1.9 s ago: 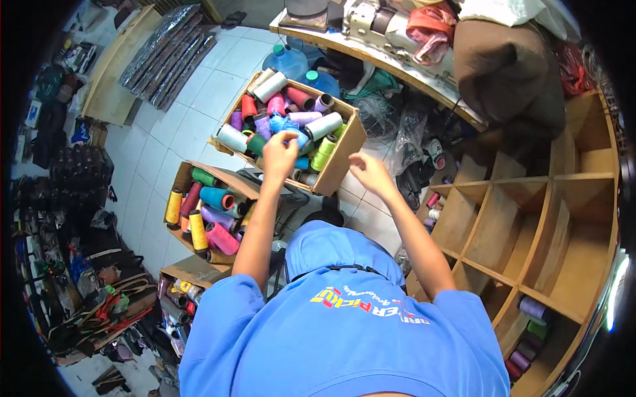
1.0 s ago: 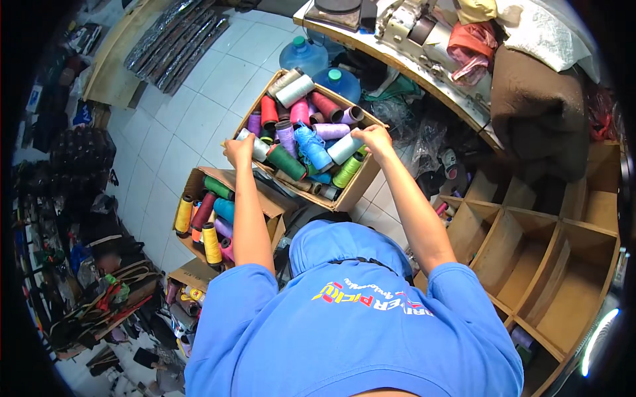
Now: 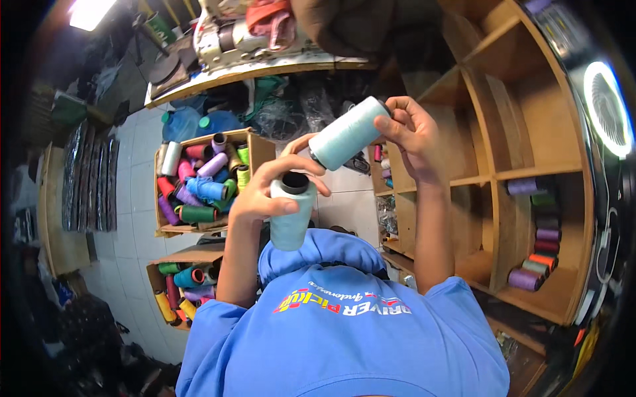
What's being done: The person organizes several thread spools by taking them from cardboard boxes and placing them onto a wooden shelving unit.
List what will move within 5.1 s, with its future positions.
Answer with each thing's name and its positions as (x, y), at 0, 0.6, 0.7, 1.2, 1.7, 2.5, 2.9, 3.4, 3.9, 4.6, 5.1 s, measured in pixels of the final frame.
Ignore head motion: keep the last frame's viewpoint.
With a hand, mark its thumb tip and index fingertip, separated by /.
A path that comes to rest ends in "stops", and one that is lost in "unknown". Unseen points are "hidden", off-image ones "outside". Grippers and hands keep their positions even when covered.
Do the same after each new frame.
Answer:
pale mint thread spool: (350, 133) (465, 194) (474, 198) (488, 168) (488, 152) (482, 146) (488, 183) (484, 195) (483, 204) (452, 212) (478, 210)
pale mint thread spool: (291, 210) (414, 250) (421, 252) (434, 222) (440, 207) (437, 201) (432, 213) (441, 215) (441, 220) (398, 231) (423, 229)
left hand: (292, 208)/(317, 168) (409, 235)/(420, 199) (417, 236)/(427, 199) (432, 210)/(444, 174) (439, 194)/(448, 160) (431, 195)/(445, 158) (424, 217)/(452, 194) (419, 223)/(451, 208) (422, 228)/(453, 215) (408, 233)/(433, 218) (406, 207)/(416, 214)
right hand: (378, 118)/(381, 106) (451, 198)/(474, 175) (456, 192)/(472, 178) (483, 182)/(485, 178) (484, 187)/(488, 177) (463, 175)/(464, 166) (476, 168)/(475, 159) (467, 168)/(450, 168) (465, 179)/(451, 180) (461, 220)/(452, 210) (489, 208)/(494, 210)

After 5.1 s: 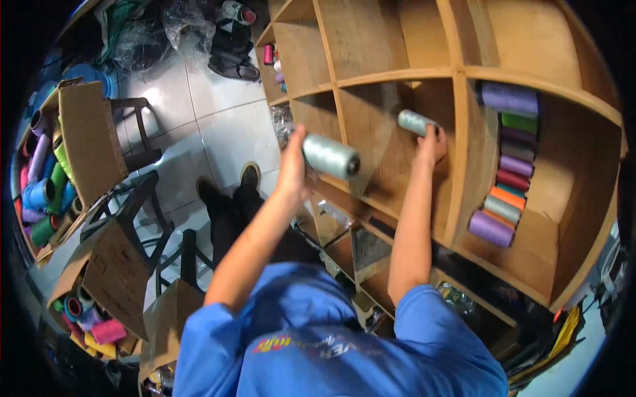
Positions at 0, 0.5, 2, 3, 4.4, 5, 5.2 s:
pale mint thread spool: (416, 123) (433, 93) hidden hidden hidden hidden hidden
pale mint thread spool: (330, 157) (322, 165) (424, 99) (418, 93) hidden (415, 107) (415, 107)
teal thread spool: hidden hidden hidden hidden (76, 313) (73, 338) (125, 327)
pink thread spool: hidden hidden hidden hidden hidden (90, 372) (96, 303)
left hand: (299, 124)/(317, 133) (301, 145)/(315, 150) (371, 138)/(360, 133) (273, 143)/(262, 127) (106, 312)/(102, 321) unknown
right hand: (430, 121)/(436, 124) (439, 90)/(443, 83) (426, 94)/(431, 92) (407, 89)/(421, 88) (84, 299)/(72, 292) (84, 297)/(92, 299) (179, 305)/(144, 270)

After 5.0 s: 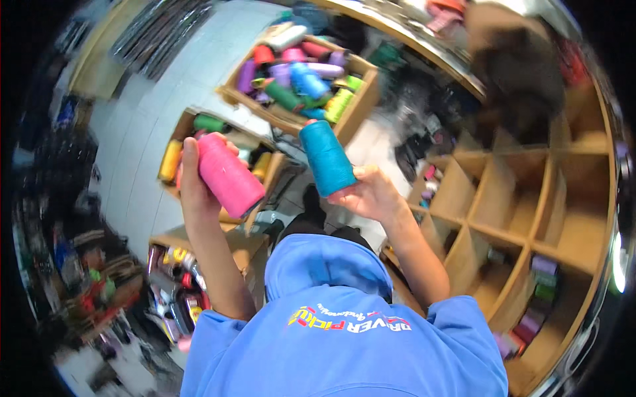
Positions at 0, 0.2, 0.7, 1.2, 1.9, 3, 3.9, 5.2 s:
teal thread spool: (327, 159) (424, 207) (478, 261) (487, 249) (493, 250) stops
pink thread spool: (230, 176) (417, 194) (462, 252) (462, 251) (487, 264) (495, 267) hidden (495, 274)
yellow thread spool: (199, 186) (199, 186) (199, 186) (199, 186) (199, 186) (199, 186) (196, 174) (232, 157)
light blue thread spool: hidden (233, 158) (233, 158) (233, 158) (233, 158) (233, 158) (233, 158) (306, 154)
left hand: (189, 140)/(222, 134) (356, 129)/(370, 145) (449, 257)/(448, 243) (448, 265)/(446, 251) (479, 272)/(491, 256) (448, 275)/(457, 268) (221, 173)/(206, 167) (231, 159)/(234, 145)
right hand: (357, 168)/(331, 171) (418, 230)/(393, 204) (469, 253)/(472, 256) (485, 242)/(488, 248) (478, 273)/(477, 266) (483, 265)/(488, 269) (298, 157)/(296, 149) (327, 164)/(313, 157)

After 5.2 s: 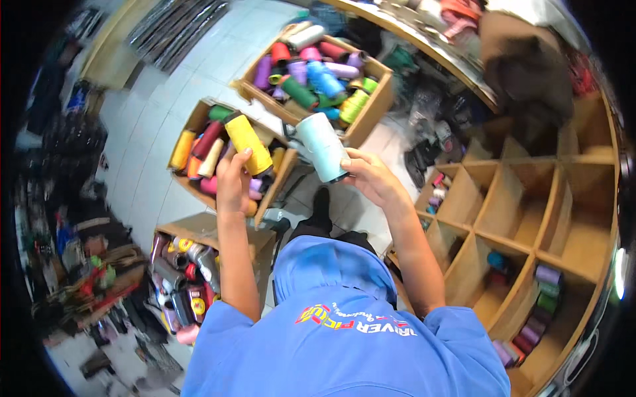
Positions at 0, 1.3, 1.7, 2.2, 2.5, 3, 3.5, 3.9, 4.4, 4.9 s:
yellow thread spool: (248, 145) (473, 227) (460, 219) (467, 262) (459, 246) (448, 227) (432, 226) (445, 230) (458, 246) (444, 261)
light blue thread spool: (323, 148) (485, 213) (464, 203) (468, 242) (464, 231) (458, 226) (449, 225) (453, 235) (449, 256) (483, 281)
left hand: (247, 147)/(251, 134) (457, 206)/(441, 176) (441, 205)/(427, 170) (433, 242)/(433, 191) (430, 237)/(429, 180) (430, 227)/(423, 174) (420, 231)/(415, 181) (427, 235)/(426, 195) (433, 250)/(431, 227) (416, 278)/(419, 261)
right hand: (343, 159)/(329, 152) (493, 213)/(501, 208) (489, 199)/(497, 194) (469, 191)/(461, 187) (523, 199)/(518, 174) (452, 244)/(471, 198) (449, 253)/(475, 190) (443, 251)/(462, 211) (460, 262)/(464, 243) (488, 277)/(489, 284)

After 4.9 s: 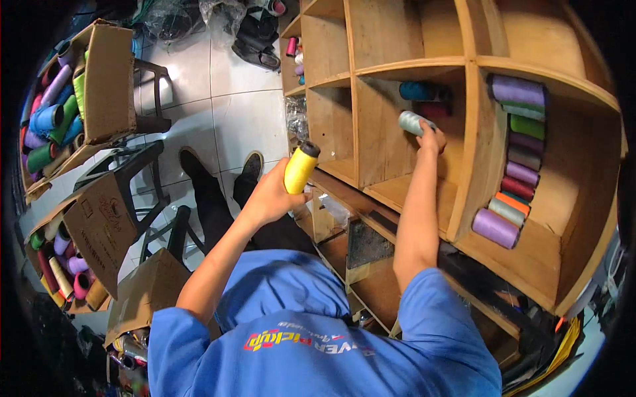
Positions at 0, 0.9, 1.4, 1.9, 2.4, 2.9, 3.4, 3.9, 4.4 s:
yellow thread spool: (300, 169) (272, 178) (317, 146) (391, 112) (430, 112) (426, 109) stops
light blue thread spool: (416, 124) (435, 128) (432, 124) stops
tan thread spool: (96, 295) (96, 295) (96, 295) (96, 295) (96, 295) (96, 295) (96, 295) (106, 276) (104, 281)
left hand: (305, 192)/(295, 167) (280, 206)/(270, 182) (313, 180)/(305, 154) (352, 148)/(353, 111) (330, 160)/(335, 143) (301, 160)/(308, 141) (87, 222)/(83, 213) (101, 284)/(89, 290) (96, 286)/(90, 293)
right hand: (419, 116)/(428, 121) (444, 125)/(450, 135) (435, 123)/(444, 128) (405, 126)/(411, 119) (436, 115)/(448, 111) (423, 113)/(429, 125) (201, 149)/(197, 139) (82, 241)/(77, 217) (67, 240)/(64, 211)

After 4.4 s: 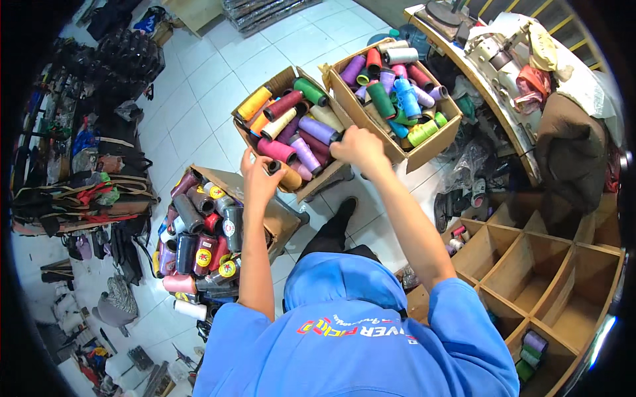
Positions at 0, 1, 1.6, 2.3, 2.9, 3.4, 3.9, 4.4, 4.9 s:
slim gold thread spool with black core: hidden (474, 257) (473, 329) (474, 328) (480, 330) stops
tan thread spool: (285, 176) (436, 182) (457, 268) (436, 281) (471, 301) (468, 342) (470, 343) (475, 339) (475, 339)
left hand: (283, 168)/(270, 158) (422, 137)/(423, 143) (458, 237)/(454, 238) (426, 256)/(420, 255) (460, 302)/(464, 290) (437, 328)/(461, 307) (423, 306)/(444, 287) (424, 267)/(439, 251) (329, 136)/(328, 128)
right hand: (338, 144)/(353, 135) (449, 278)/(457, 242) (465, 319)/(467, 319) (472, 321)/(470, 333) (446, 313)/(453, 308) (464, 338)/(463, 343) (466, 336)/(464, 347) (445, 312)/(449, 314) (392, 183)/(395, 175)

